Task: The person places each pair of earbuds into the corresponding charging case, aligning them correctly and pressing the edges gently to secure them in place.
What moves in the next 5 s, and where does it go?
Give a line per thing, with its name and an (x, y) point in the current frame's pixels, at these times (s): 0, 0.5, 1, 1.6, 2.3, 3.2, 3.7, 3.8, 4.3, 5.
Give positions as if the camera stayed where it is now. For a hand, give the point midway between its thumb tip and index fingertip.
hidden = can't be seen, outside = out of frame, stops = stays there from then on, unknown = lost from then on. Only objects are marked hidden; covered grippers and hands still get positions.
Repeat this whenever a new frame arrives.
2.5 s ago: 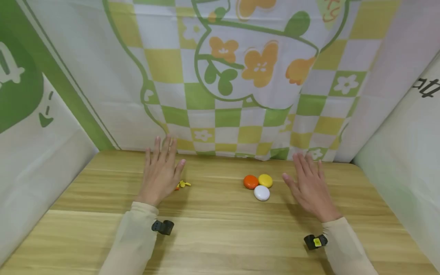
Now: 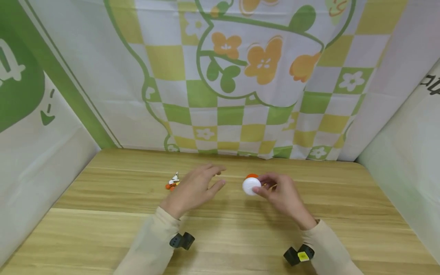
white charging case: (252, 186) (242, 190) (240, 189) (238, 188) (238, 186) (243, 183) stops
white earbud: (172, 182) (172, 182) (172, 182) (172, 182) (172, 182) (172, 182) hidden hidden hidden (180, 172)
left hand: (220, 175) (234, 189) (232, 187) (227, 182) (221, 178) (171, 173) (170, 180) (169, 180) (170, 181) (172, 172)
right hand: (248, 185) (239, 190) (236, 191) (236, 192) (236, 190) (241, 187) stops

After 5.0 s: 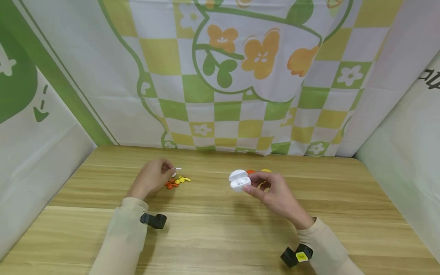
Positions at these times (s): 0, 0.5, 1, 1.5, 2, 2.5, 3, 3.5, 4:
white earbud: (177, 169) (187, 163) (205, 166) (221, 172) (229, 178) (232, 181) (232, 181) (235, 179) (239, 179)
left hand: (170, 169) (181, 162) (199, 165) (215, 172) (223, 179) (226, 181) (202, 164) (172, 164) (171, 171)

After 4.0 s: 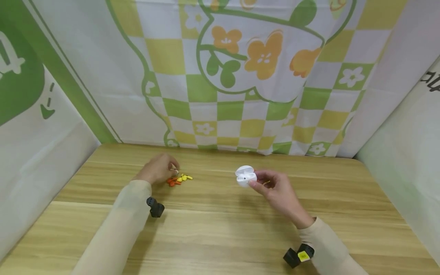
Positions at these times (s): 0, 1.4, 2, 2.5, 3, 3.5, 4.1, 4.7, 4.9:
white charging case: (246, 176) (240, 175) (237, 178) (238, 180) (238, 178) (236, 178) (238, 179) (239, 183) (240, 184)
white earbud: (176, 172) (218, 164) (231, 169) (237, 174) (238, 176) hidden hidden hidden hidden
left hand: (174, 169) (215, 167) (229, 171) (232, 176) (230, 172) (226, 171) (231, 175) (232, 184) (233, 185)
right hand: (243, 178) (238, 177) (233, 181) (232, 181) (235, 180) (233, 181) (235, 178) (230, 182) (230, 185)

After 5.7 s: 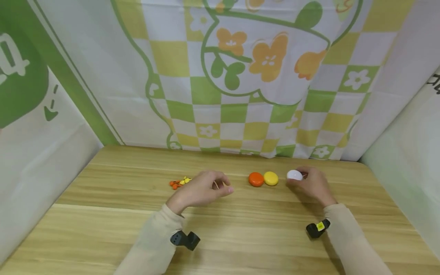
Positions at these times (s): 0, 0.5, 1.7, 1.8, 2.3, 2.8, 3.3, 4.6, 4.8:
orange charging case: (256, 180) (256, 180) (259, 179) (258, 179) (252, 184) (249, 185) (247, 179) (245, 184) (242, 183)
left hand: (225, 188) (225, 188) (225, 185) (227, 183) (234, 183) (234, 186) (231, 183) (230, 178) (230, 178)
right hand: (283, 175) (288, 177) (247, 179) (246, 179) (238, 186) (237, 186) (237, 181) (234, 188) (234, 189)

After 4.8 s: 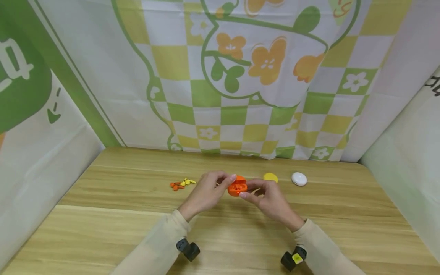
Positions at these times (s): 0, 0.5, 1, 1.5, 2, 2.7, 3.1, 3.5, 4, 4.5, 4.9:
orange earbud: (177, 188) (177, 188) (177, 188) (180, 186) (182, 183) (213, 176) (228, 181) (233, 185) (233, 185) hidden hidden
left hand: (229, 179) (209, 176) (175, 184) (174, 187) (177, 183) (207, 175) (222, 181) (227, 184) (225, 182) (189, 169) (173, 176)

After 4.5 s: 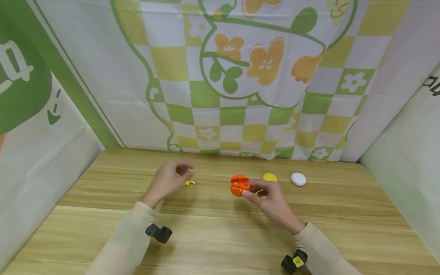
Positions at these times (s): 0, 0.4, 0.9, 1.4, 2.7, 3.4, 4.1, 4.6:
orange earbud: (174, 183) (174, 182) (175, 182) (198, 176) (219, 175) (231, 177) (236, 184) hidden
left hand: (189, 170) (172, 177) (171, 183) (194, 178) (219, 177) (227, 177) (233, 184) (232, 184)

